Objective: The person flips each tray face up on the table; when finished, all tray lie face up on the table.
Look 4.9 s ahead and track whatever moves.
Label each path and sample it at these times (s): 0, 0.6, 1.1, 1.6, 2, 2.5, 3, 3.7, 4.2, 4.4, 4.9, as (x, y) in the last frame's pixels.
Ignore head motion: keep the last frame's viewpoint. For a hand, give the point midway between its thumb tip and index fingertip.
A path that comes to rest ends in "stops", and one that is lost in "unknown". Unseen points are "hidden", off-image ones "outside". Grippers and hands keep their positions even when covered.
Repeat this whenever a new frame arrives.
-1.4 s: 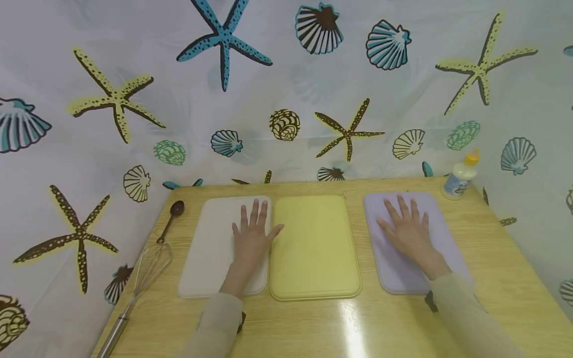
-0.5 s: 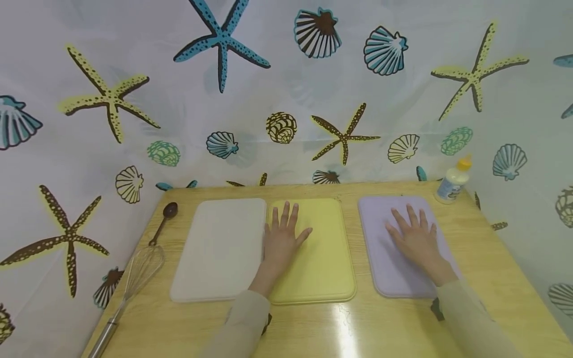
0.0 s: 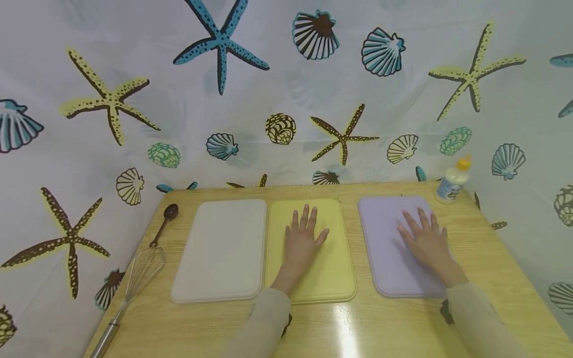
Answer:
left hand: (304, 216) (330, 222) (345, 227) (354, 231) (358, 242) stops
right hand: (376, 215) (383, 222) (388, 224) (391, 226) (390, 227) (390, 227) (390, 226) (412, 228) (415, 225) (414, 224) (416, 218)

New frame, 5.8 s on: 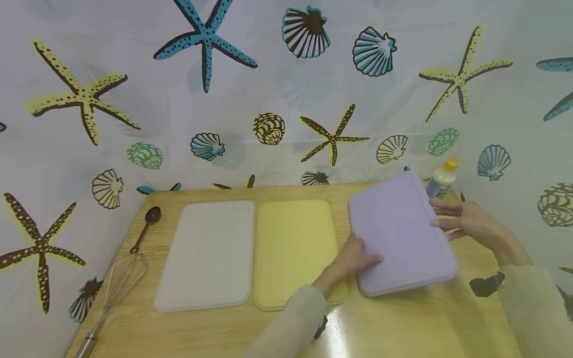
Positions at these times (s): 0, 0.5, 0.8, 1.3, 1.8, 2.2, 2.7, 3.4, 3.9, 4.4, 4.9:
purple plastic tray: (400, 234) (399, 233) (398, 231) (397, 230) (393, 229) (394, 227) (394, 227) (392, 223) (387, 220) (384, 219) (381, 219)
left hand: (348, 244) (347, 243) (345, 243) (345, 241) (344, 244) (346, 249) (353, 252) (366, 246) (373, 231) (374, 227) (372, 226)
right hand: (401, 209) (400, 210) (397, 206) (396, 205) (389, 200) (388, 197) (385, 195) (379, 191) (371, 188) (365, 188) (362, 188)

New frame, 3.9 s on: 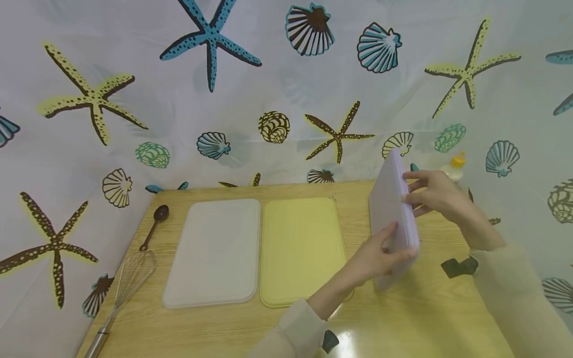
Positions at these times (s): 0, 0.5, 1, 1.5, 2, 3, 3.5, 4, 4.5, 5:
purple plastic tray: (392, 218) (390, 217) (387, 217) (382, 217) (379, 218) (374, 220) (375, 222) (378, 225) (377, 227) (375, 234)
left hand: (378, 228) (379, 224) (377, 224) (371, 224) (366, 225) (354, 227) (345, 230) (339, 229) (331, 231) (325, 239)
right hand: (376, 186) (370, 185) (367, 185) (360, 186) (356, 186) (350, 191) (360, 209) (370, 225) (374, 228) (379, 235)

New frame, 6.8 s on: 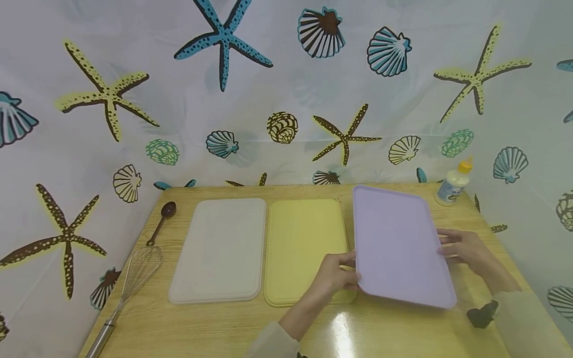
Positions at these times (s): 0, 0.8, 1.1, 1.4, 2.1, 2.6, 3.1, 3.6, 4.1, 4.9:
purple plastic tray: (400, 244) (410, 244) (412, 241) stops
left hand: (337, 256) (349, 262) (351, 263) (351, 265) (349, 263) (351, 265) (350, 264) (348, 258) (305, 238) (270, 238)
right hand: (407, 235) (417, 231) (418, 228) (417, 228) (416, 228) (416, 224) (416, 225) (414, 223) (399, 221) (364, 219)

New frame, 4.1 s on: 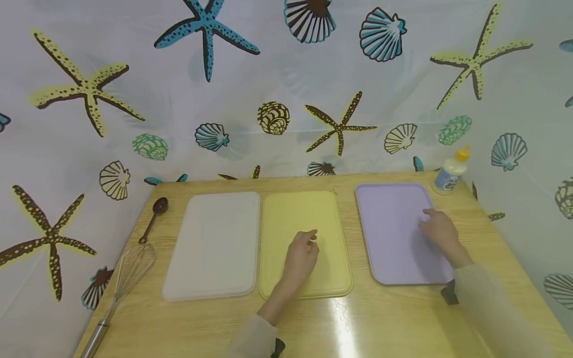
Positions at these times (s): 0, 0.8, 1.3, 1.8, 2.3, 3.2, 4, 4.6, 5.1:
yellow plastic tray: (304, 243) (304, 243) (304, 243) (304, 243) (307, 242) (308, 240) (308, 238) (310, 235) (312, 233)
left hand: (299, 232) (263, 233) (266, 232) (267, 232) (269, 237) (269, 237) (268, 233) (269, 245) (274, 263)
right hand: (395, 213) (360, 211) (325, 212) (308, 218) (308, 220) (317, 215) (319, 208) (320, 206) (321, 203)

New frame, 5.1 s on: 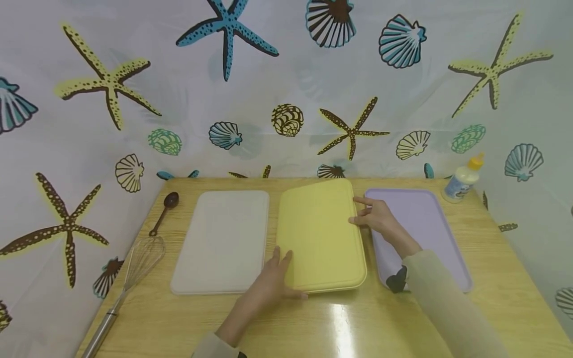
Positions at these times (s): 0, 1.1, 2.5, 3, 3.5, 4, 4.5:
yellow plastic tray: (321, 235) (330, 235) (338, 226) (339, 224) (337, 223) (329, 224) (329, 225)
left hand: (283, 263) (290, 272) (309, 268) (313, 265) (316, 262) (310, 252) (306, 246)
right hand: (330, 205) (340, 201) (330, 182) (325, 179) (315, 180) (303, 180) (298, 180)

